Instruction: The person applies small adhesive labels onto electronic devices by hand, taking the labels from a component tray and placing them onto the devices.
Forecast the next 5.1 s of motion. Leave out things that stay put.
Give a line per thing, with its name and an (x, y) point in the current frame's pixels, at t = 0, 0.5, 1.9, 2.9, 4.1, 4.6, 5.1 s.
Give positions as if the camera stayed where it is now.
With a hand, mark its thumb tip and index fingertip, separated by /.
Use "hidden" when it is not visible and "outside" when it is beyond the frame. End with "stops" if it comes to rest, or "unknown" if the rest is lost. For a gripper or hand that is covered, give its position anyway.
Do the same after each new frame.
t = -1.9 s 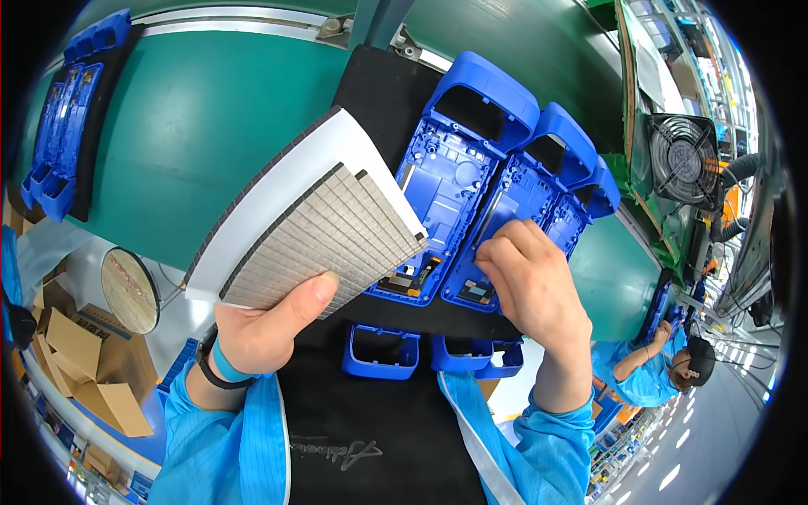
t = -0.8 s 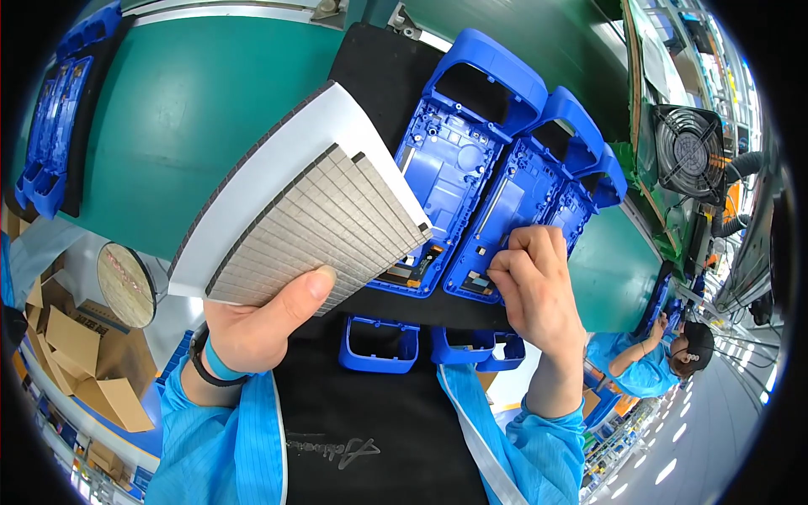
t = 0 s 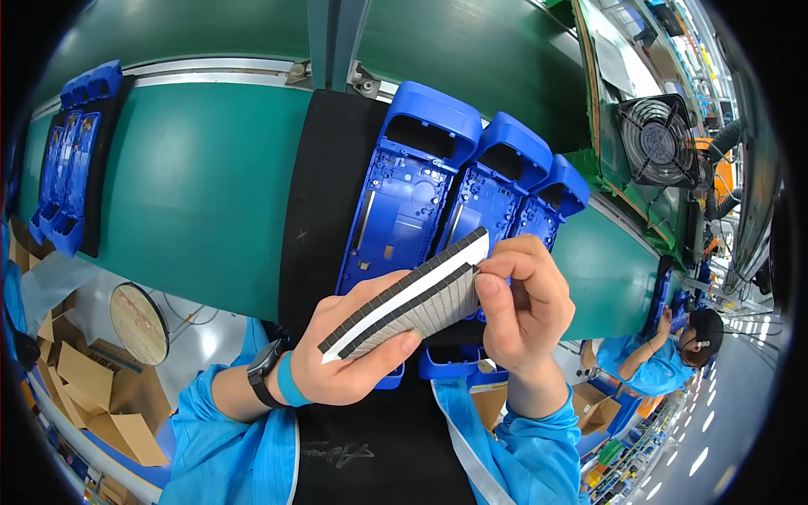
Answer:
sheets of grey adhesive pads: (410, 300) (445, 321) hidden (275, 237) (276, 241) (314, 281) (364, 290)
black tray with three blue housings: (436, 221) (436, 221) (436, 221) (436, 221) (436, 221) (446, 236) (530, 261)
left hand: (413, 339)/(421, 276) (434, 349)/(436, 304) unknown
right hand: (482, 272)/(488, 266) (498, 284)/(498, 283) (511, 286)/(514, 282) (520, 302)/(523, 299) (527, 294)/(536, 281) (539, 282)/(534, 277) (573, 312)/(581, 289)

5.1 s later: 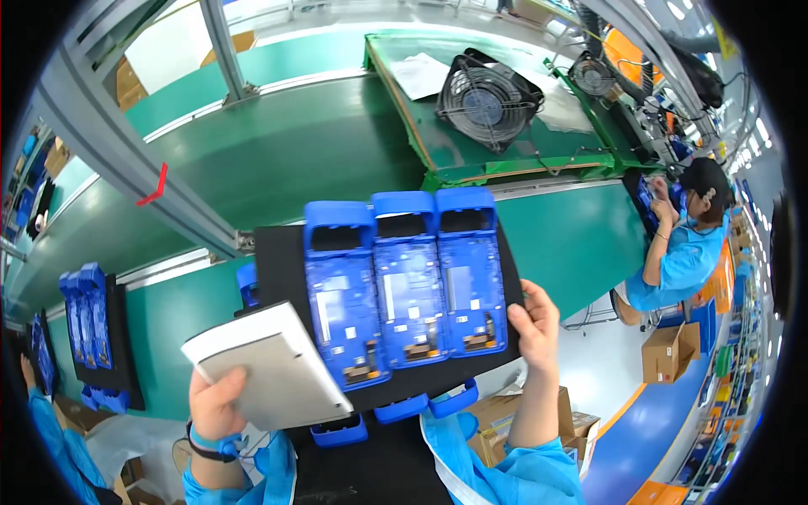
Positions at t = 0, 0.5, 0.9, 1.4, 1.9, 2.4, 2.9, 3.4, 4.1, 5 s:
sheets of grey adhesive pads: (271, 369) (473, 342) (483, 349) (294, 300) (242, 363) (266, 356) (287, 368) (298, 382) (228, 378) (230, 376)
black tray with three blue housings: (391, 300) (521, 272) (541, 248) stops
blue device housing: hidden (430, 323) (430, 323) (430, 323) (416, 337) (409, 334) (406, 328) stops
blue device housing: hidden (376, 336) (376, 336) (376, 336) (376, 336) (376, 347) (363, 359) stops
left hand: (238, 375)/(237, 329) (472, 328)/(481, 319) (484, 346)/(494, 335) (270, 312)/(276, 278) (212, 376)/(217, 351) (247, 370)/(249, 337) (283, 391)/(282, 352) (301, 401)/(282, 372) (227, 400)/(216, 376) (231, 398)/(219, 372)
right hand: (513, 306)/(514, 280) (608, 311)/(596, 309) (545, 365)/(541, 362) (601, 287)/(599, 281) (447, 416)/(447, 345) (432, 397)/(448, 303) (336, 344)/(333, 336) (324, 347)/(324, 345) (317, 320)/(314, 317) (316, 322)/(312, 319)

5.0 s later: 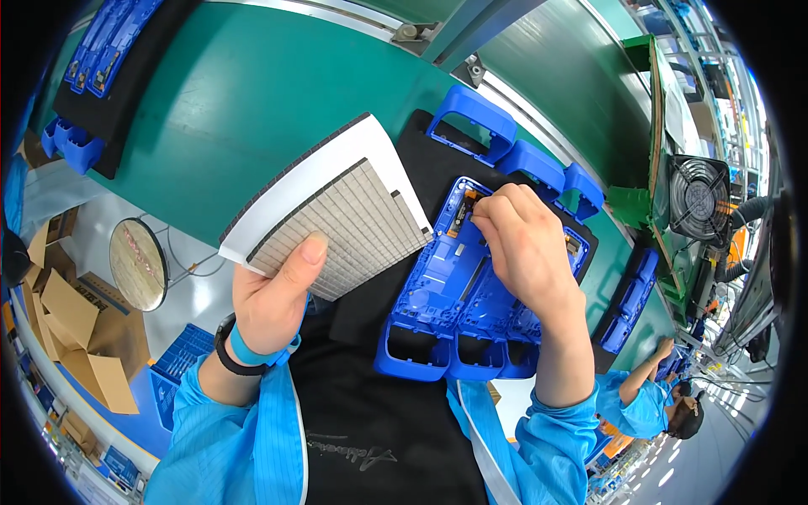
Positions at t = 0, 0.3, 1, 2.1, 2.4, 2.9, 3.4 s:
sheets of grey adhesive pads: (331, 212) hidden hidden (450, 248) (497, 298) (464, 264) (471, 269)
right hand: (486, 220)/(489, 215) (491, 223)/(494, 218) (494, 240)/(496, 236) (520, 250)/(525, 248) (534, 262)/(539, 263) (530, 257)/(538, 257) (530, 253)/(537, 254)

